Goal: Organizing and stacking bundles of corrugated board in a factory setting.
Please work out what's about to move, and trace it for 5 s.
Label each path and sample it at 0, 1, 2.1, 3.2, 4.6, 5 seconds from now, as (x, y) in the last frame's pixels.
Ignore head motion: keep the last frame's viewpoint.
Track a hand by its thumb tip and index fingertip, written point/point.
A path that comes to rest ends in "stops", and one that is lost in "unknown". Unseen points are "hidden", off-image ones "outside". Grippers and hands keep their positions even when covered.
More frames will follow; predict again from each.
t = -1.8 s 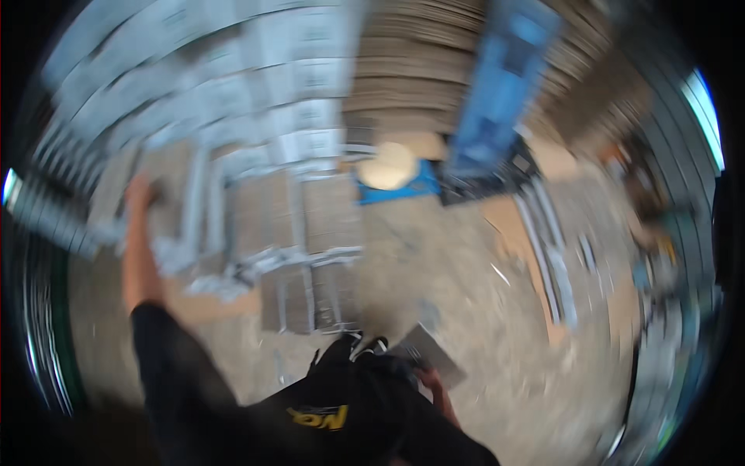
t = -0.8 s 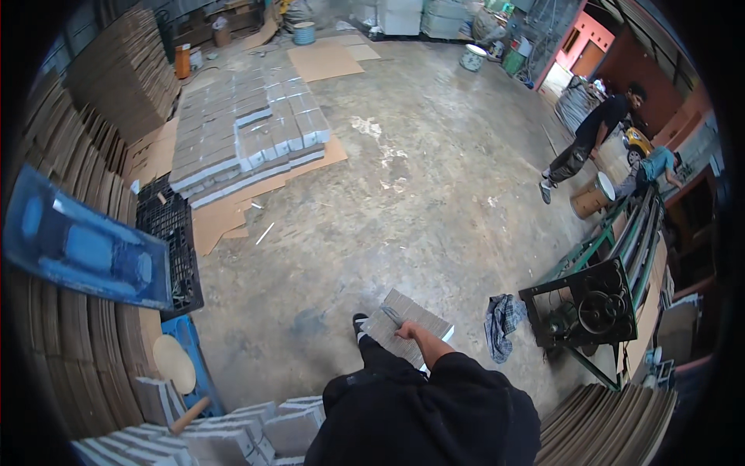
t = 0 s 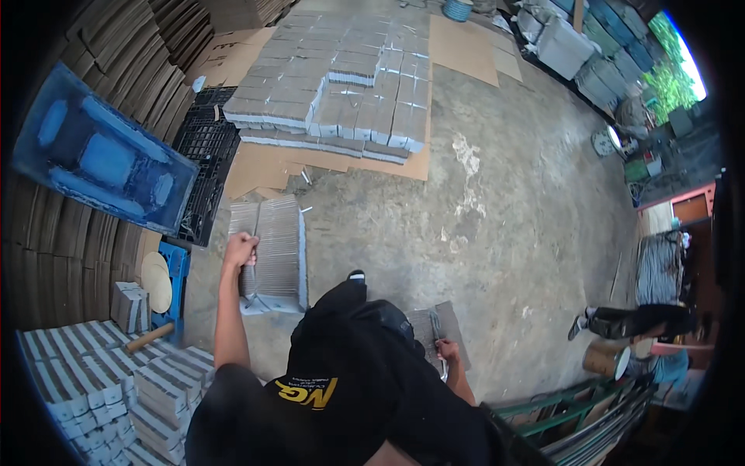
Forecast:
strapped corrugated board bundle: (438, 338) (423, 102) (343, 83) (343, 83) hidden hidden
strapped corrugated board bundle: (268, 254) (342, 119) (333, 109) (335, 111) hidden hidden
left hand: (257, 238)/(253, 246) (342, 114)/(341, 119) (339, 106)/(340, 110) (310, 115)/(309, 124) (310, 300)/(461, 228) unknown
right hand: (437, 340)/(436, 343) (424, 103)/(429, 99) (363, 85)/(375, 80) (358, 93)/(363, 100) (633, 421)/(628, 423) (620, 458)/(618, 456)

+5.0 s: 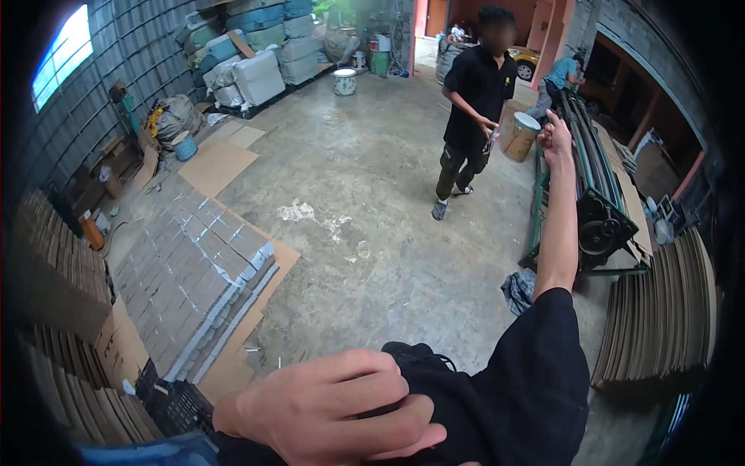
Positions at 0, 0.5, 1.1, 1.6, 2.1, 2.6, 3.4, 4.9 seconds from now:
strapped corrugated board bundle: hidden hidden hidden outside outside outside outside (474, 368)
left hand: (438, 417)/outside (556, 298)/(557, 286) (516, 417)/(508, 414) unknown
right hand: (549, 112)/(554, 115) (587, 180)/(589, 179) (549, 339)/(548, 341) outside outside outside outside (483, 367)/(484, 361)

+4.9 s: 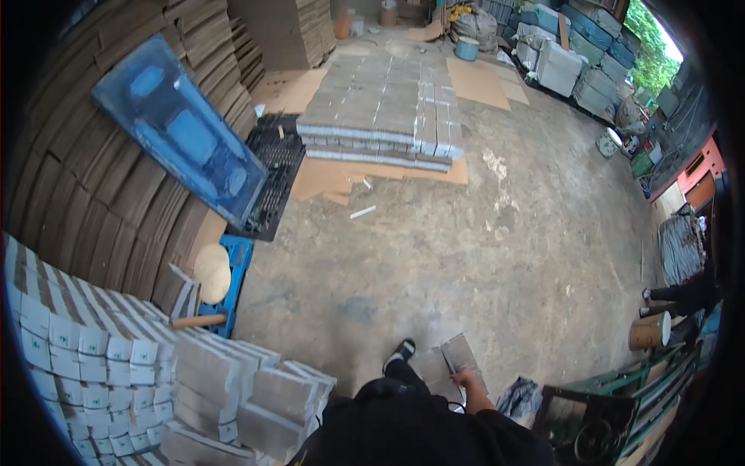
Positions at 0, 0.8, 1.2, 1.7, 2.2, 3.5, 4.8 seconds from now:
strapped corrugated board bundle: (448, 367) (525, 244) (542, 221) (548, 157) (531, 98) (437, 68) (436, 70)
strapped corrugated board bundle: (204, 449) (381, 199) (429, 151) (473, 135) (472, 88) (439, 73) (437, 74)
left hand: (201, 459)/(200, 460) (386, 195)/(378, 204) (435, 155)/(427, 157) (476, 133)/(470, 142) (475, 89)/(474, 95) (438, 74)/(441, 76) (447, 76)/(451, 86)
right hand: (453, 374)/(459, 374) (527, 247)/(530, 253) (545, 227)/(546, 230) (551, 167)/(549, 167) (534, 100)/(536, 101) (442, 69)/(444, 67) (446, 65)/(446, 68)

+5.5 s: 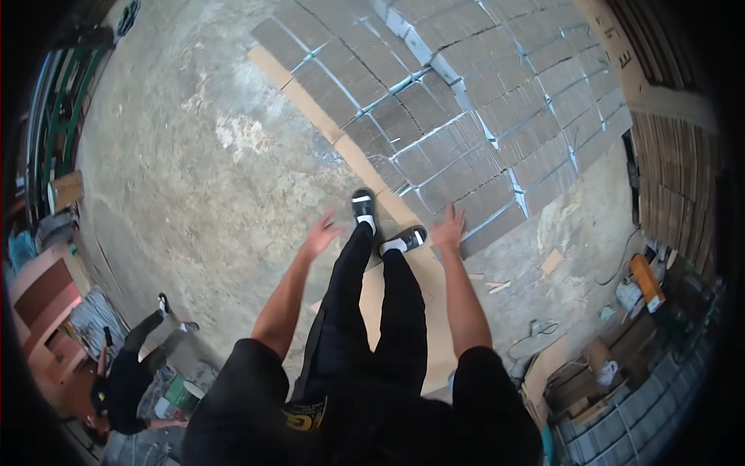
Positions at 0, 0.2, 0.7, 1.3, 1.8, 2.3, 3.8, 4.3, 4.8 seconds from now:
left hand: (348, 231)/(336, 207) (262, 331)/(258, 318) (180, 306)/(189, 278) (75, 94)/(88, 65) unknown
right hand: (434, 224)/(454, 201) (449, 237)/(465, 215) (185, 272)/(206, 275) (103, 68)/(120, 68) unknown

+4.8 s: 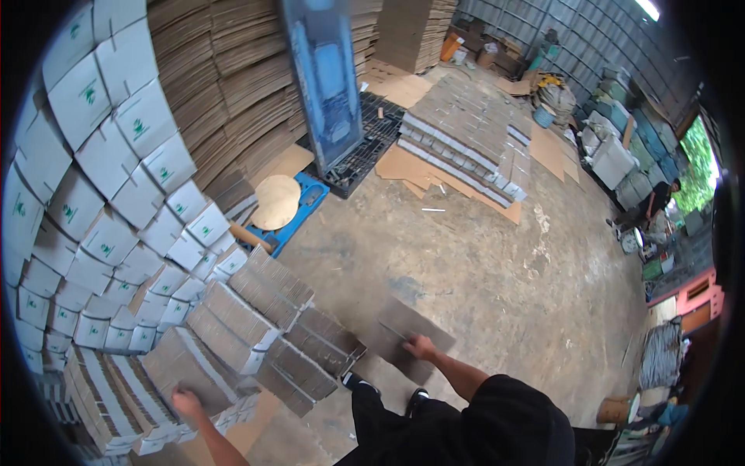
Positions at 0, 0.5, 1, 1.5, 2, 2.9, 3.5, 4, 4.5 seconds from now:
strapped corrugated board bundle: (407, 338) (488, 400) (418, 356) (424, 359) (523, 347) (589, 355) (606, 280) (602, 232) (580, 165)
strapped corrugated board bundle: (192, 370) (195, 369) (197, 369) (193, 374) (332, 382) (522, 259) (551, 235) (558, 216) (555, 193)
left hand: (181, 391)/(176, 387) (180, 382)/(178, 381) (174, 375)/(173, 375) (181, 375)/(177, 379) (314, 384)/(315, 391) (531, 255)/(526, 258) (559, 232)/(557, 235) (565, 212)/(562, 214) (559, 185)/(552, 184)
right hand: (403, 345)/(409, 344) (473, 401)/(479, 398) (414, 373)/(421, 368) (430, 360)/(432, 358) (524, 348)/(525, 354) (591, 356)/(589, 361) (609, 277)/(611, 280) (606, 223)/(605, 226) (581, 164)/(582, 165)

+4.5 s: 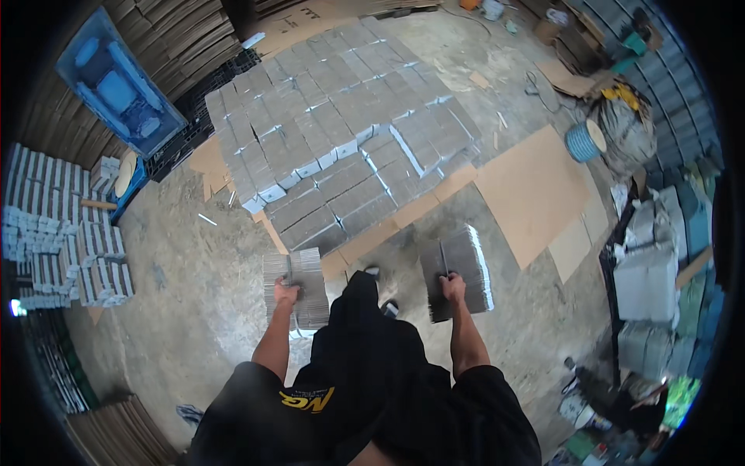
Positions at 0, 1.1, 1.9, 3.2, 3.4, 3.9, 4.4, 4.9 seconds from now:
strapped corrugated board bundle: (456, 271) (390, 163) (390, 163) hidden hidden hidden hidden hidden
strapped corrugated board bundle: (294, 291) (350, 187) (350, 187) hidden hidden hidden hidden hidden
left hand: (296, 288)/(281, 276) (357, 190)/(337, 181) (387, 267)/(378, 270) (251, 386)/(254, 383) (211, 365)/(214, 363) (113, 350)/(114, 349) (84, 297)/(86, 297) (64, 256)/(62, 258)
right hand: (443, 277)/(448, 279) (408, 172)/(418, 160) (412, 209)/(413, 206) (168, 307)/(168, 303) (140, 310)/(140, 306) (109, 270)/(111, 267) (96, 262)/(98, 258) (78, 254)/(80, 243)

